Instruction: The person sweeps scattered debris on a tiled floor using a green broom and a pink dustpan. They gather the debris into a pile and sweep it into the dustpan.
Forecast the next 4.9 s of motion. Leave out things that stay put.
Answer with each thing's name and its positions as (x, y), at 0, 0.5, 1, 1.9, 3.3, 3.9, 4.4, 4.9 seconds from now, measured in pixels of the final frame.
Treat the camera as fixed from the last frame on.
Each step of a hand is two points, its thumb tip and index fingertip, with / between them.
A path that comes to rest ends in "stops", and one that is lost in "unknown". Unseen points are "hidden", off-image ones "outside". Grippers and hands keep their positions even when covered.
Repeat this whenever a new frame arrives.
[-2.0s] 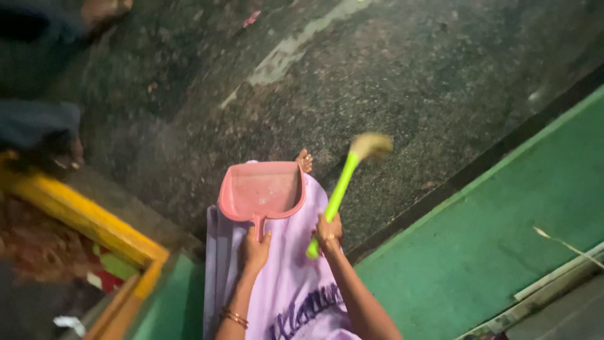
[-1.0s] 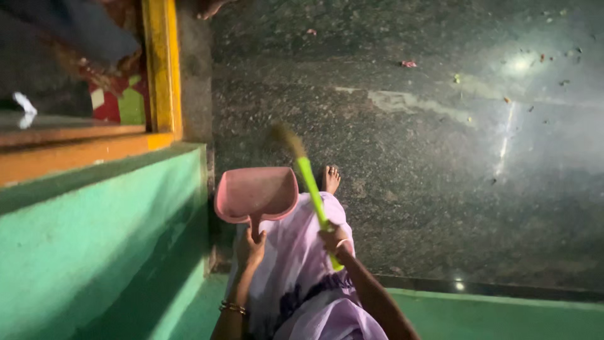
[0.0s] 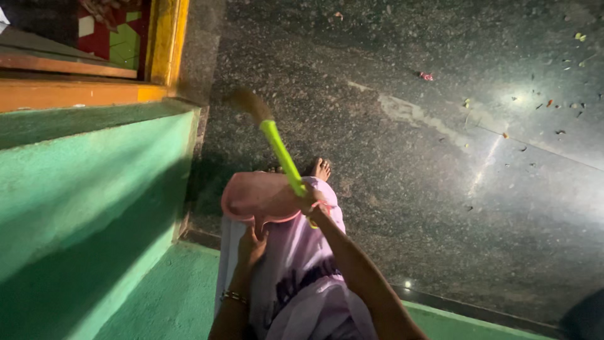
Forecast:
green-handled broom: (279, 151) (418, 153) (279, 134) (321, 79) (258, 52) (379, 66) (254, 41) (386, 79)
pink dustpan: (261, 198) (271, 191) (272, 182) (256, 138) (239, 118) (241, 107) (239, 108) (234, 97)
left hand: (269, 229)/(254, 215) (278, 221)/(264, 215) (282, 214)/(267, 209) (256, 172)/(245, 168) (241, 152)/(229, 141) (239, 140)/(227, 127) (239, 142)/(226, 129) (230, 130)/(218, 112)
right hand: (294, 194)/(301, 181) (384, 179)/(388, 182) (297, 180)/(304, 164) (312, 143)/(323, 134) (265, 108)/(273, 102) (335, 107)/(344, 106) (260, 100)/(272, 89) (357, 102)/(358, 106)

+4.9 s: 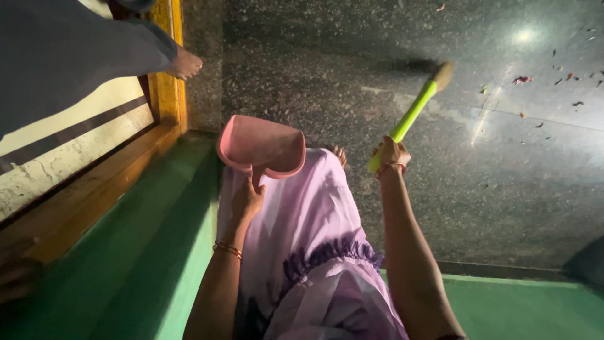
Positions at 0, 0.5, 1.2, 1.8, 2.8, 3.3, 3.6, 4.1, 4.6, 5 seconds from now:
green-handled broom: (414, 111) (285, 64) (464, 80) (324, 40) (313, 24) (463, 17) (497, 3) outside outside outside
pink dustpan: (261, 149) (268, 137) (310, 118) (308, 115) (318, 96) (331, 74) (317, 52) (296, 44) (291, 31) (288, 31)
left hand: (264, 186)/(248, 168) (275, 176)/(261, 165) (312, 156)/(297, 150) (315, 154)/(300, 149) (324, 137)/(308, 131) (329, 116)/(312, 108) (314, 95)/(297, 91) (296, 84)/(281, 76) (288, 70)/(271, 63) (288, 72)/(271, 69)
right hand: (386, 136)/(386, 139) (296, 129)/(304, 113) (421, 121)/(424, 121) (334, 107)/(342, 97) (336, 96)/(342, 79) (437, 78)/(442, 77) (439, 71)/(452, 66) (304, 33)/(319, 12) (403, 38)/(413, 32) (333, 37)/(340, 19)

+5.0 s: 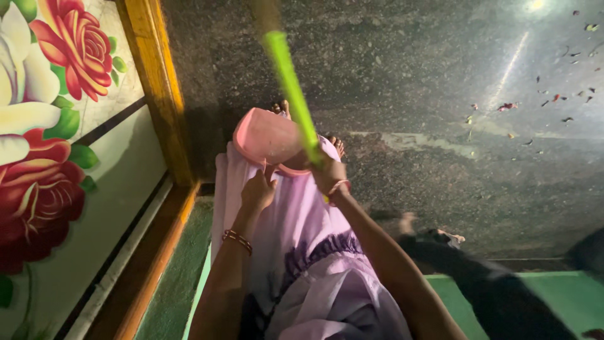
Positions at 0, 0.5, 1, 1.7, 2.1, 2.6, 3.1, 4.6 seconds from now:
green-handled broom: (291, 85) (317, 66) (278, 67) (227, 80) (226, 75) (255, 50) (276, 40) (274, 19)
pink dustpan: (274, 144) (267, 142) (265, 142) (256, 136) (268, 131) (259, 123) (268, 104) (262, 105)
left hand: (277, 180)/(263, 175) (268, 178)/(253, 160) (270, 178)/(257, 167) (256, 172)/(240, 158) (254, 169)/(237, 156) (258, 160)/(243, 146) (271, 146)/(254, 123) (265, 143)/(252, 134)
right hand: (308, 163)/(314, 145) (315, 131)/(321, 124) (286, 151)/(291, 133) (223, 169)/(237, 145) (215, 150)/(233, 135) (246, 127)/(260, 109) (274, 115)/(286, 95) (286, 96)/(292, 80)

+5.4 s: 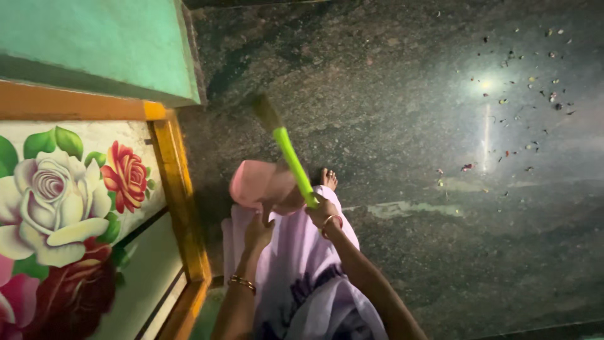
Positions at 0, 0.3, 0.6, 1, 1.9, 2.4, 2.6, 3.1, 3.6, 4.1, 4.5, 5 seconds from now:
green-handled broom: (290, 156) (351, 145) (413, 126) (315, 170) (336, 94) (347, 86) (406, 94) (320, 125) (411, 114) (325, 91) (345, 95) (367, 77)
pink dustpan: (267, 188) (278, 187) (288, 174) (276, 166) (260, 154) (270, 165) (277, 173) (275, 154) (284, 153) (256, 141) (251, 126) (258, 120)
left hand: (274, 220)/(262, 210) (284, 220)/(269, 209) (295, 209)/(283, 206) (284, 203)/(272, 203) (277, 181)/(276, 191) (286, 195)/(282, 200) (294, 200)/(287, 205) (292, 183)/(283, 185) (298, 183)/(290, 186) (266, 174)/(259, 174) (261, 154)/(240, 143) (263, 154)/(253, 153)
right hand: (308, 210)/(310, 197) (359, 194)/(365, 184) (385, 175)/(398, 169) (333, 214)/(336, 198) (331, 156)/(343, 146) (352, 131)/(353, 128) (390, 129)/(392, 130) (340, 182)/(345, 168) (398, 155)/(404, 154) (337, 157)/(343, 145) (346, 147)/(354, 140) (347, 135)/(360, 126)

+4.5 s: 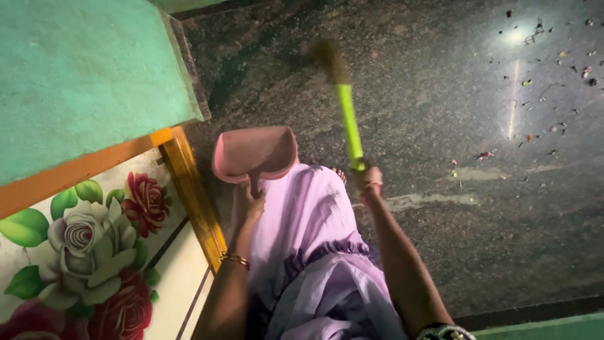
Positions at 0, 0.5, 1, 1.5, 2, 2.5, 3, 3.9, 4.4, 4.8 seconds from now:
green-handled broom: (348, 113) (369, 97) (251, 97) (317, 68) (292, 84) (396, 84) (369, 124) (352, 130) (460, 104) (353, 138)
pink dustpan: (255, 156) (261, 147) (250, 152) (248, 152) (255, 141) (264, 137) (283, 146) (310, 158) (316, 156) (319, 149)
left hand: (266, 183)/(246, 173) (269, 182)/(260, 180) (261, 180)/(244, 172) (256, 178)/(236, 172) (261, 174)/(245, 158) (265, 174)/(252, 157) (292, 182)/(278, 178) (321, 193)/(309, 192) (325, 193)/(310, 190) (327, 187)/(310, 181)
right hand: (351, 167)/(359, 158) (351, 159)/(364, 149) (278, 135)/(283, 127) (290, 117)/(299, 115) (303, 138)/(308, 131) (373, 148)/(386, 140) (375, 174)/(383, 165) (373, 188)/(378, 171) (427, 162)/(443, 155) (374, 200)/(381, 183)

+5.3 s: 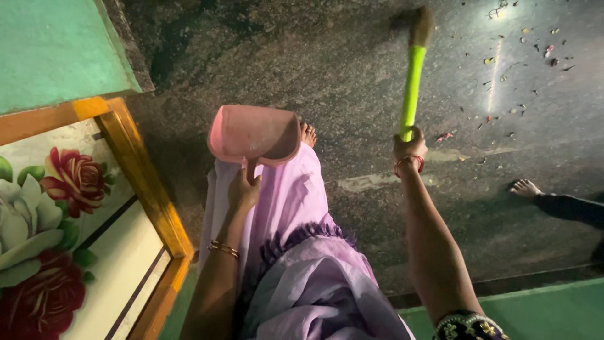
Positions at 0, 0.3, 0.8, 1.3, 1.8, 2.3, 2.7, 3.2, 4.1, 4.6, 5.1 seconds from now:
green-handled broom: (413, 77) (358, 80) (312, 98) (410, 83) (299, 103) (427, 87) (298, 103) (382, 72) (314, 126) (427, 107) (307, 124)
pink dustpan: (255, 136) (247, 130) (249, 126) (253, 132) (256, 126) (250, 135) (251, 102) (224, 107) (249, 148) (264, 120) (260, 126)
left hand: (261, 177)/(251, 174) (258, 169)/(242, 164) (260, 168)/(250, 169) (263, 170)/(251, 170) (266, 167)/(252, 164) (262, 174)/(250, 173) (265, 142)/(253, 138) (230, 142)/(242, 150) (254, 172)/(260, 180) (271, 151)/(275, 162) (269, 157)/(271, 160)
right hand: (396, 135)/(411, 128) (350, 160)/(360, 150) (327, 156)/(333, 145) (379, 148)/(397, 140) (321, 162)/(326, 148) (393, 140)/(408, 138) (317, 164)/(324, 148) (372, 123)/(382, 119) (337, 183)/(344, 167) (406, 151)/(417, 151) (332, 174)/(335, 158)

